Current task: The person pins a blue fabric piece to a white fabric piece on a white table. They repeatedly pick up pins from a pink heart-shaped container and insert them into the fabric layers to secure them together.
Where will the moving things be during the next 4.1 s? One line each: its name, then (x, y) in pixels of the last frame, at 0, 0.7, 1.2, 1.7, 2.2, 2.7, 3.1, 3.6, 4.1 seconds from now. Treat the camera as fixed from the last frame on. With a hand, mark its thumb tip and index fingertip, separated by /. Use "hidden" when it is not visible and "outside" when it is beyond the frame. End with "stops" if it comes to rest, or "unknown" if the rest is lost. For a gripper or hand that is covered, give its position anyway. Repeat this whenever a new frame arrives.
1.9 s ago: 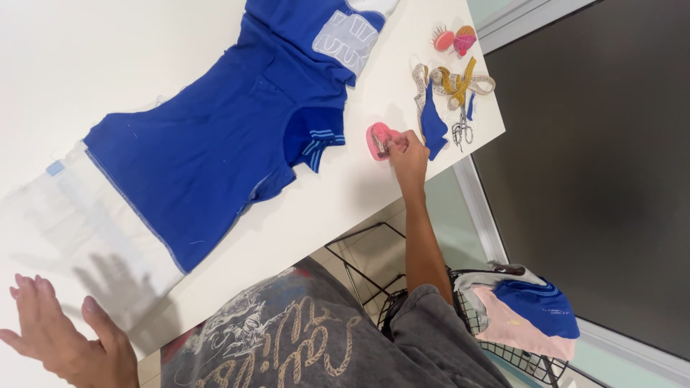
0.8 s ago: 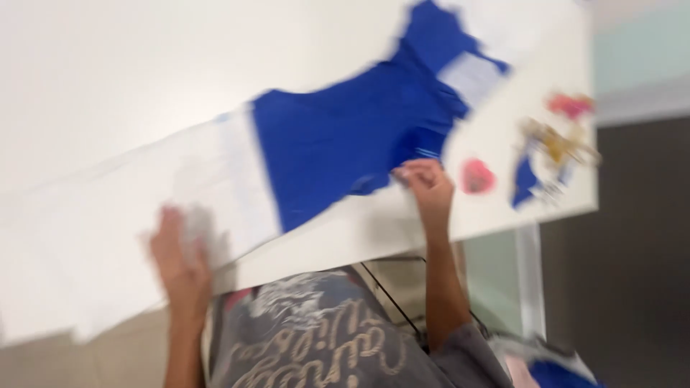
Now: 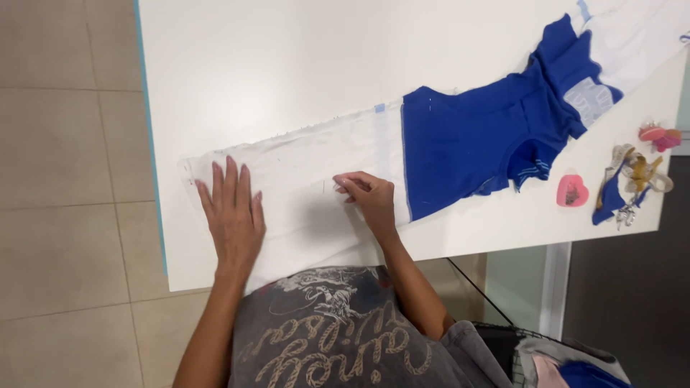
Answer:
left hand: (260, 188)/(247, 161) (282, 159)/(276, 144) (285, 125)/(280, 140) (279, 143)/(282, 140) (284, 143)/(286, 137) (280, 144)/(285, 129) (275, 135)/(282, 131) (286, 178)/(272, 141) (282, 175)/(273, 142)
right hand: (338, 179)/(337, 175) (351, 179)/(351, 170) (352, 173)/(355, 175) (293, 157)/(304, 143) (290, 155)/(301, 144) (289, 153)/(306, 150) (334, 152)/(342, 147) (333, 181)/(335, 175) (346, 171)/(348, 167)

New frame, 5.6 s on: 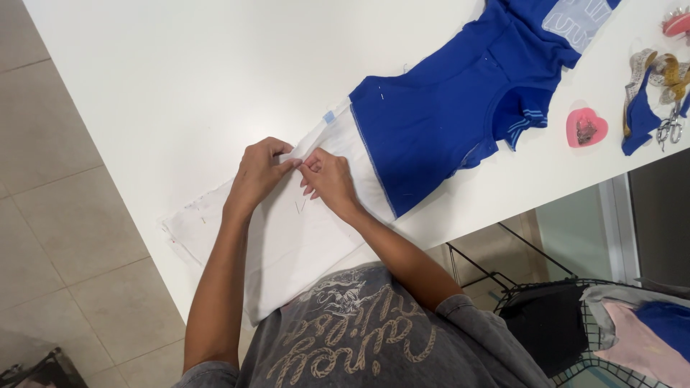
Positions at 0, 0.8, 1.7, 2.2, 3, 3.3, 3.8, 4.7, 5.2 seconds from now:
left hand: (295, 162)/(292, 153) (290, 161)/(288, 141) (302, 173)/(298, 153) (333, 138)/(320, 126) (333, 138)/(332, 129) (331, 131)/(330, 123) (329, 140)/(328, 132) (341, 128)/(338, 122) (340, 126)/(337, 119)
right hand: (300, 169)/(302, 172) (297, 169)/(306, 171) (338, 164)/(342, 162) (344, 142)/(345, 136) (338, 142)/(348, 138) (334, 141)/(350, 138) (333, 141)/(350, 144) (344, 134)/(359, 135) (342, 134)/(361, 139)

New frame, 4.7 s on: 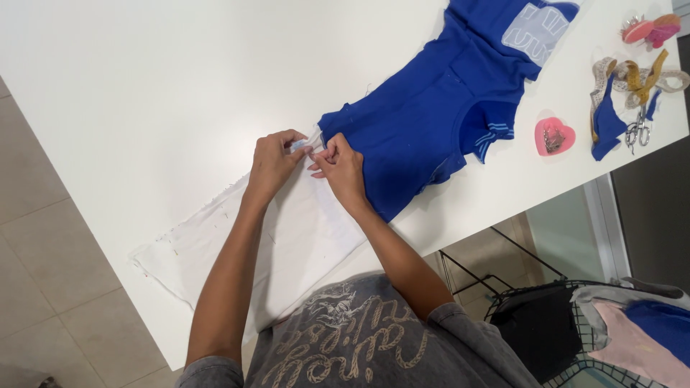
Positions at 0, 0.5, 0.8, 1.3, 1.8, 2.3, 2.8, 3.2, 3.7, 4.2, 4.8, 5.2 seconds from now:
blue and white fabric garment: (384, 151) (383, 149) (384, 151) (385, 151) (377, 152) (377, 152) (377, 152) (377, 152) (377, 152) (376, 157) (368, 164) (375, 158)
silver sewing pin: hidden hidden hidden hidden hidden hidden (273, 243) (378, 151) (468, 70) (490, 80) (394, 126) (397, 129)
left hand: (310, 150)/(307, 144) (309, 149)/(306, 142) (310, 145)/(305, 139) (310, 148)/(308, 139) (322, 199)/(321, 172) (248, 264)/(222, 246) (243, 259)/(212, 243) (268, 233)/(244, 211) (369, 150)/(351, 127) (351, 125)/(340, 109) (384, 132)/(373, 124) (407, 132)/(392, 125)
right hand: (313, 156)/(327, 157) (311, 156)/(330, 161) (313, 161)/(320, 155) (315, 157)/(318, 157) (315, 147)/(313, 121) (277, 250)/(281, 233) (272, 247)/(273, 243) (385, 156)/(382, 144) (477, 66)/(477, 66) (493, 78)/(496, 77) (406, 124)/(408, 123) (407, 127)/(414, 132)

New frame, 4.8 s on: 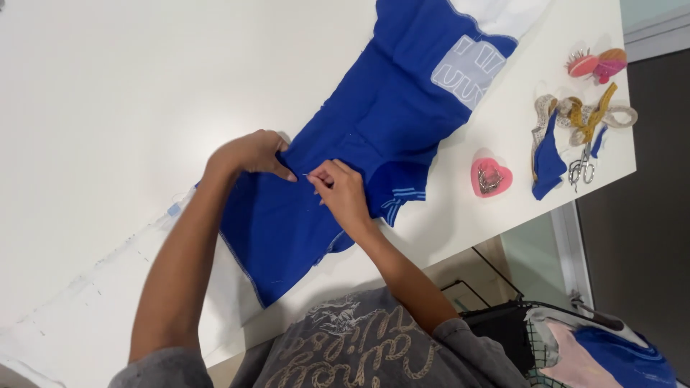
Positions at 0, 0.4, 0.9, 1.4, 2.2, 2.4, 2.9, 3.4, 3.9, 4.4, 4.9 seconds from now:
left hand: (294, 181)/(285, 169) (314, 186)/(302, 173) (302, 174)/(292, 168) (302, 174)/(294, 168) (305, 180)/(305, 164) (305, 182)/(305, 166) (275, 183)/(272, 158) (226, 228)/(186, 208) (293, 250)/(270, 217) (364, 247)/(342, 227) (380, 248)/(361, 228)
right hand: (311, 179)/(312, 178) (311, 182)/(320, 187) (308, 190)/(311, 195) (305, 189)/(308, 191) (305, 186)/(310, 189) (305, 187)/(310, 190) (350, 161)/(346, 152) (337, 121)/(351, 84) (496, 176)/(502, 181) (493, 181)/(500, 179) (502, 184)/(502, 180)

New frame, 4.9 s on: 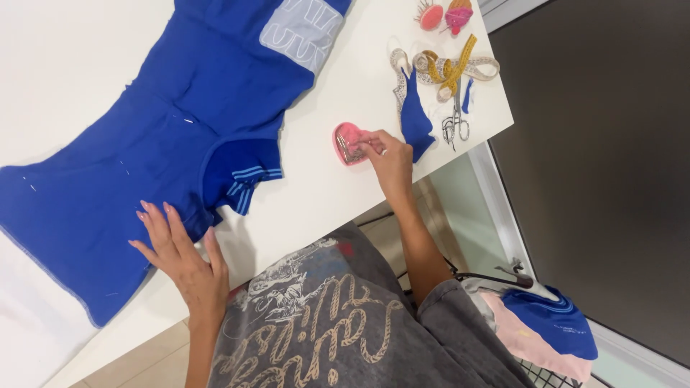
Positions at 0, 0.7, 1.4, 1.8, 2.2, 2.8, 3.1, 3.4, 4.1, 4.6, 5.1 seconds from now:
blue and white fabric garment: (86, 216) (86, 216) (86, 216) (86, 216) (86, 216) (86, 216) (86, 216) (86, 216) (86, 216) (86, 216) (114, 215)
silver sewing pin: (359, 144) (221, 222) (157, 149) (179, 149) (172, 150) (164, 153) hidden hidden hidden hidden hidden
silver sewing pin: hidden hidden hidden hidden hidden hidden hidden hidden (344, 140) (129, 179) (86, 180)
left hand: (206, 229)/(169, 209) (225, 227)/(229, 217) (140, 169)/(137, 154) (158, 169)/(147, 146) (159, 170)/(145, 149) (158, 170)/(134, 143) (182, 172)/(169, 136) (178, 173)/(160, 137) (95, 207)/(69, 183) (98, 217)/(95, 192) (112, 181)/(91, 157)
right hand: (359, 147)/(358, 143) (230, 225)/(220, 219) (168, 154)/(163, 150) (183, 152)/(183, 150) (176, 148)/(180, 147) (164, 154)/(174, 144) (276, 144)/(282, 142) (347, 148)/(354, 144) (337, 139)/(338, 138) (129, 176)/(132, 177) (87, 187)/(95, 195)

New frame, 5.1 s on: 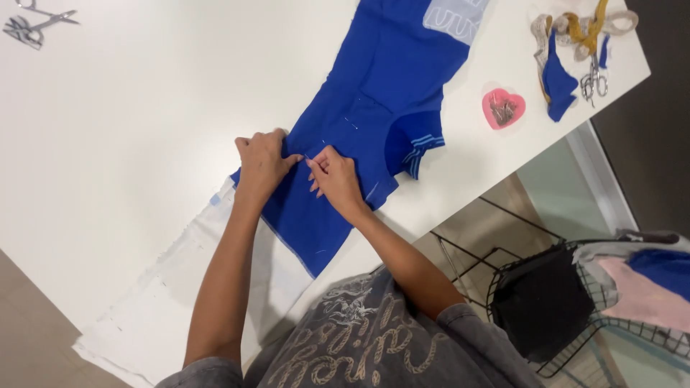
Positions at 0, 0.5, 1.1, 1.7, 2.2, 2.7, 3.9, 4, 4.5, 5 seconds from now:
left hand: (301, 164)/(286, 145) (293, 156)/(291, 156) (294, 156)/(293, 153) (298, 155)/(298, 145) (297, 157)/(295, 140) (303, 181)/(302, 153) (200, 289)/(171, 268) (198, 290)/(171, 269) (194, 295)/(167, 275) (213, 335)/(178, 325)
right hand: (307, 164)/(312, 170) (307, 166)/(308, 171) (302, 167)/(304, 170) (299, 165)/(304, 166) (303, 167)/(305, 165) (386, 98)/(384, 85) (347, 180)/(337, 157) (349, 182)/(338, 160) (345, 184)/(334, 163) (255, 168)/(249, 136)

